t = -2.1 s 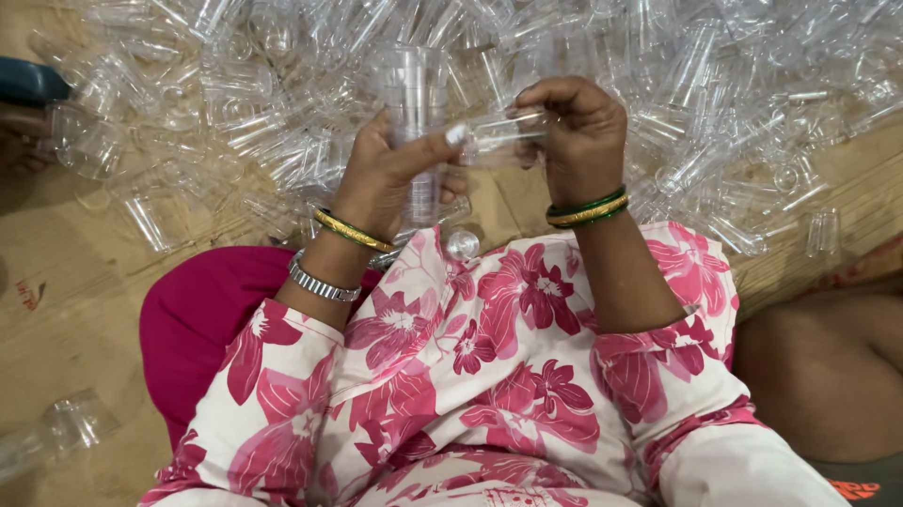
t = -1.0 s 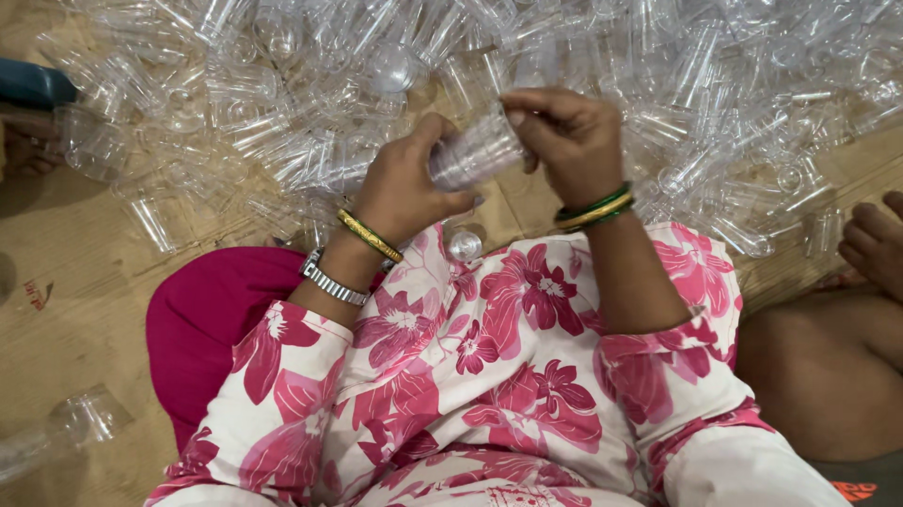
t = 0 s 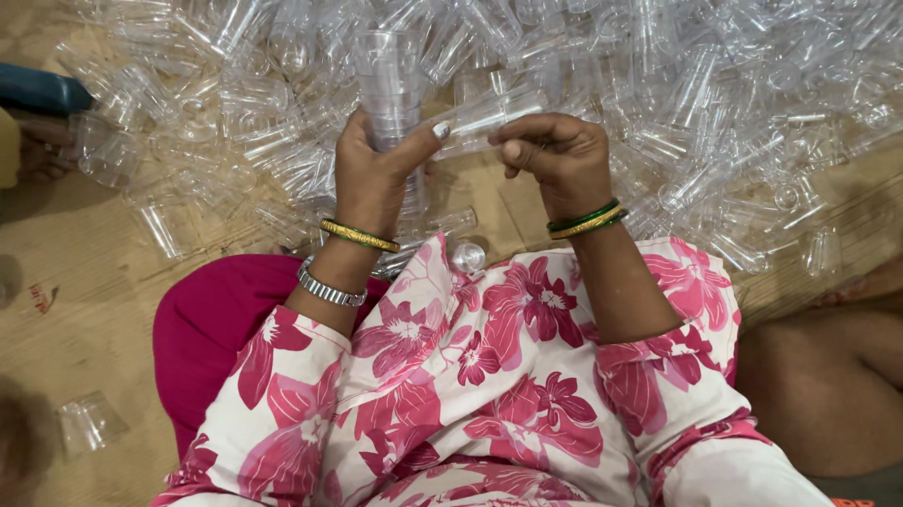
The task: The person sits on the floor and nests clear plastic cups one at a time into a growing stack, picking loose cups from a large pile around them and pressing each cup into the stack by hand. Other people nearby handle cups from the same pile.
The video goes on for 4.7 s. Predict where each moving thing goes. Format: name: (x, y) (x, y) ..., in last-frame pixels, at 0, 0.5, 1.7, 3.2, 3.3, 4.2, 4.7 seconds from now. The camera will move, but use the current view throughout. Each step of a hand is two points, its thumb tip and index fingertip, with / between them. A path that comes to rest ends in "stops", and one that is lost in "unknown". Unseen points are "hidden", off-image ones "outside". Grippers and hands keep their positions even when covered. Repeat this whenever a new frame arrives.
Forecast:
tall stack of clear plastic cups: (397, 115) (405, 115) (409, 116) (416, 96) (401, 89) (428, 105) (415, 101)
clear plastic cup: hidden hidden hidden (460, 124) (491, 93) (490, 108) (485, 120)
left hand: (436, 130)/(414, 113) (449, 142)/(411, 94) (455, 146)/(416, 94) (443, 129)/(412, 106) (440, 121)/(412, 103) (467, 142)/(441, 93) (458, 139)/(437, 96)
right hand: (513, 140)/(511, 129) (538, 105)/(520, 117) (513, 165)/(512, 95) (464, 155)/(466, 141) (481, 127)/(493, 112) (499, 147)/(505, 94) (525, 147)/(521, 127)

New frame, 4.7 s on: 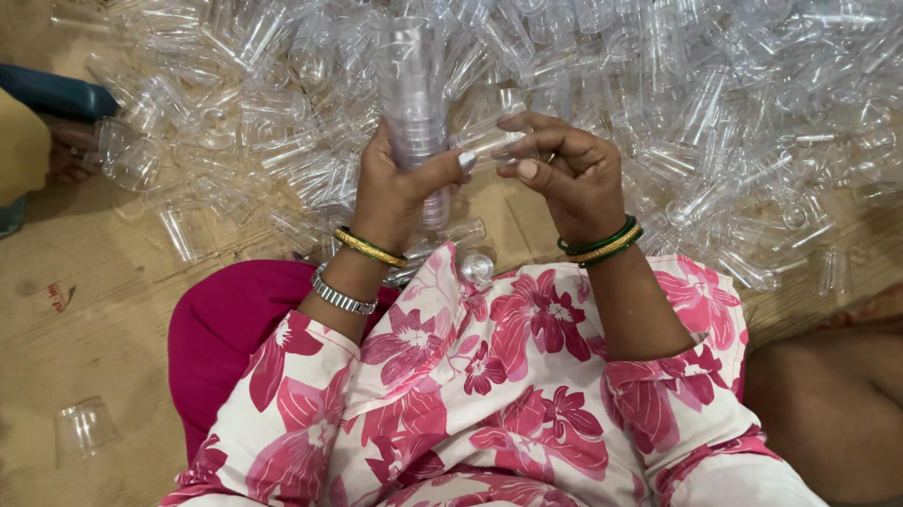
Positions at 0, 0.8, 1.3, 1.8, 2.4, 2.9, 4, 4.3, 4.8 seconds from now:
tall stack of clear plastic cups: (419, 124) (442, 120) (429, 113) (425, 112) (402, 115) (392, 117) (420, 149) (404, 102) (398, 103)
clear plastic cup: hidden hidden hidden hidden (501, 137) (486, 141) (493, 124) (495, 119) (485, 142)
clear plastic cup: (477, 268) (477, 268) (477, 268) (477, 268) (477, 268) (477, 268) (459, 248) (464, 248) (481, 244)
left hand: (460, 161)/(441, 120) (472, 166)/(448, 137) (469, 161)/(440, 112) (461, 165)/(432, 116) (441, 142)/(416, 117) (429, 142)/(417, 121) (434, 106)/(430, 107) (440, 121)/(420, 108) (444, 143)/(419, 112)
right hand: (526, 171)/(522, 152) (565, 117)/(565, 111) (539, 146)/(548, 99) (537, 148)/(558, 100) (543, 162)/(548, 84) (518, 183)/(532, 92) (474, 266)/(473, 226) (472, 269)/(464, 251) (501, 206)/(502, 191)

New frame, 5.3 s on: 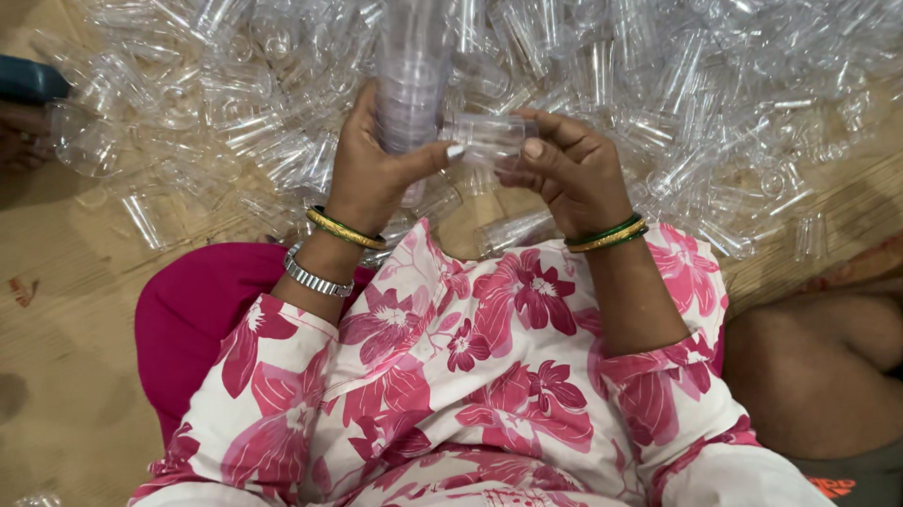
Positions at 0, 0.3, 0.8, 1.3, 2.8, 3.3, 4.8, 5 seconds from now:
tall stack of clear plastic cups: (411, 96) (401, 128) (398, 126) (404, 120) (390, 83) (390, 83) stops
clear plastic cup: (490, 141) (484, 124) (480, 107) (487, 110) hidden hidden hidden hidden
clear plastic cup: (516, 231) (516, 231) (502, 202) hidden (481, 129) (479, 133) (468, 109) (472, 120)
left hand: (451, 144)/(421, 87) (425, 118)/(415, 101) (420, 100)/(417, 94) (429, 102)/(422, 95) (435, 125)/(413, 86) (434, 134)/(408, 79) (437, 128)/(412, 86) (431, 127)/(409, 85)
right hand: (531, 144)/(517, 112) (546, 135)/(532, 113) (524, 216)/(508, 183) (490, 225)/(477, 187) (517, 163)/(518, 96) (522, 144)/(508, 101) (516, 150)/(505, 103) (507, 160)/(509, 100)

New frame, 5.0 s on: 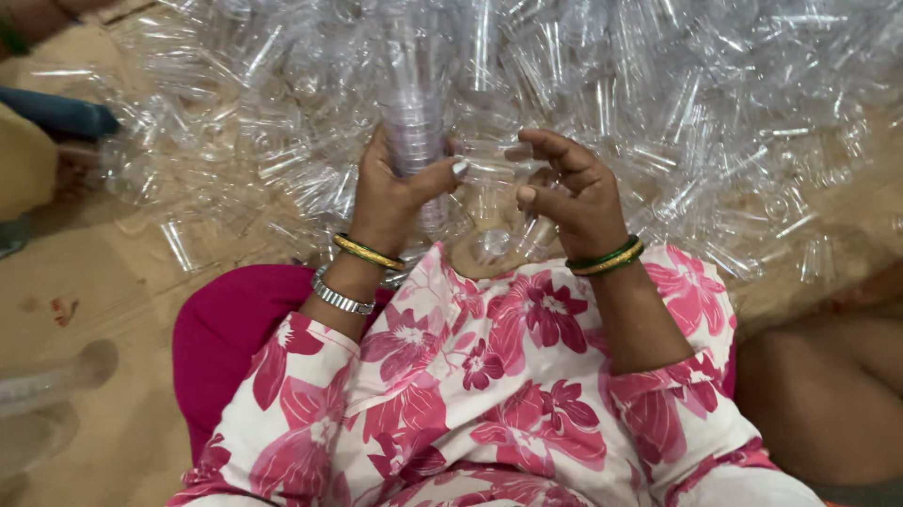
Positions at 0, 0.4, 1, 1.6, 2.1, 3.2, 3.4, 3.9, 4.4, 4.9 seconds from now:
tall stack of clear plastic cups: (416, 120) (422, 116) (497, 166) (457, 129) (447, 124) (531, 156) (466, 139) (449, 131) (465, 125) (487, 132)
clear plastic cup: (494, 159) (513, 138) (552, 137) hidden hidden hidden hidden hidden hidden hidden
clear plastic cup: hidden hidden hidden (523, 169) (512, 167) (583, 119) hidden hidden hidden hidden
left hand: (456, 165)/(435, 127) (458, 171)/(436, 130) (475, 215)/(463, 168) (483, 181)/(468, 142) (480, 171)/(462, 133) (509, 214)/(500, 173) (433, 128)/(489, 148) (387, 111)/(477, 149) (408, 122)/(482, 149) (436, 133)/(489, 171)
right hand: (526, 194)/(528, 139) (565, 161)/(574, 111) (595, 146)/(594, 96) (587, 146)/(572, 105) (558, 161)/(536, 140) (609, 145)/(611, 88) (570, 147)/(582, 124) (503, 222)/(483, 167) (506, 225)/(491, 172) (515, 211)/(513, 150)

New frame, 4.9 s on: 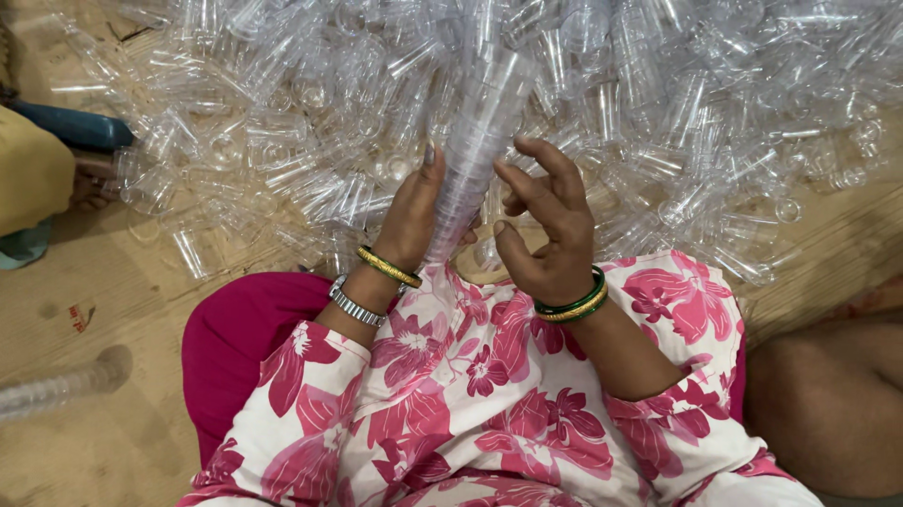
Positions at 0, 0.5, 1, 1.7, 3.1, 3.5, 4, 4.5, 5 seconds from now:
tall stack of clear plastic cups: (477, 148) (497, 160) (492, 189) (323, 335) (79, 455) stops
clear plastic cup: hidden hidden hidden (554, 177) (443, 216) (401, 168) (427, 184) (418, 171) (430, 174)
left hand: (428, 147)/(482, 183) (466, 175)/(479, 174) (502, 243)/(461, 122) (335, 355)/(300, 244) (436, 244)/(418, 159) (442, 183)/(400, 142) (451, 166)/(442, 160) (456, 188)/(424, 143) (468, 193)/(431, 136)
right hand: (507, 224)/(503, 165) (525, 207)/(566, 126) (527, 215)/(545, 155) (593, 197)/(646, 116) (474, 202)/(471, 165) (527, 204)/(552, 192) (523, 173)/(536, 157) (521, 187)/(522, 172) (535, 179)/(533, 165)

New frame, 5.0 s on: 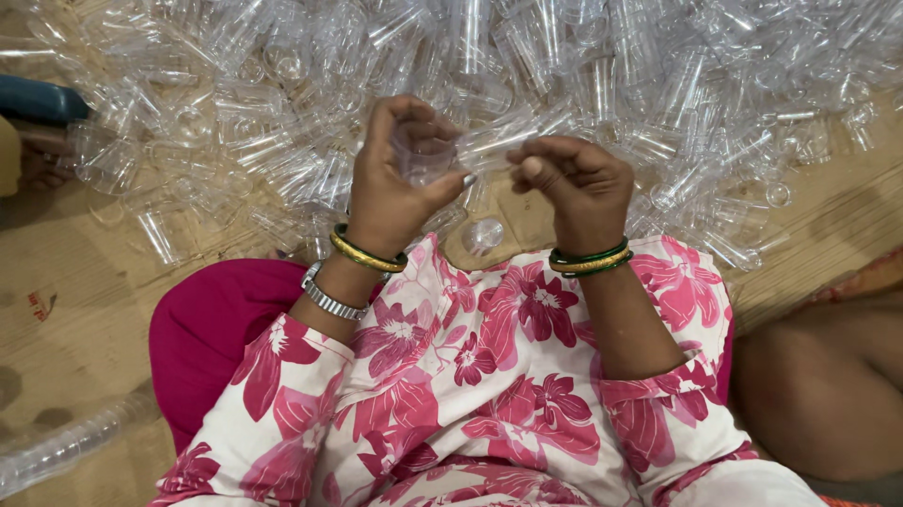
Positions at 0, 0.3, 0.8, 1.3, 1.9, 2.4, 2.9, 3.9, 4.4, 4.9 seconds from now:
clear plastic cup: (426, 152) (465, 179) (454, 178) (450, 176) (445, 157) (426, 148) (415, 136) (417, 140) (461, 171) (466, 187)
clear plastic cup: hidden hidden hidden hidden hidden (533, 161) (500, 148) (492, 147) (512, 140) (499, 151)
left hand: (466, 173)/(428, 111) (485, 212)/(471, 140) (502, 206)/(479, 132) (498, 202)/(479, 134) (481, 186)/(448, 120) (468, 153)/(440, 134) (455, 150)/(429, 121) (471, 164)/(429, 106) (488, 211)/(472, 142) (495, 203)/(493, 139)
right hand: (537, 158)/(535, 142) (520, 172)/(509, 164) (548, 155)/(545, 149) (539, 159)/(538, 150) (588, 172)/(595, 155) (545, 166)/(564, 141) (527, 171)/(546, 135) (525, 174)/(527, 159) (553, 148)/(547, 139) (543, 160)/(541, 127)

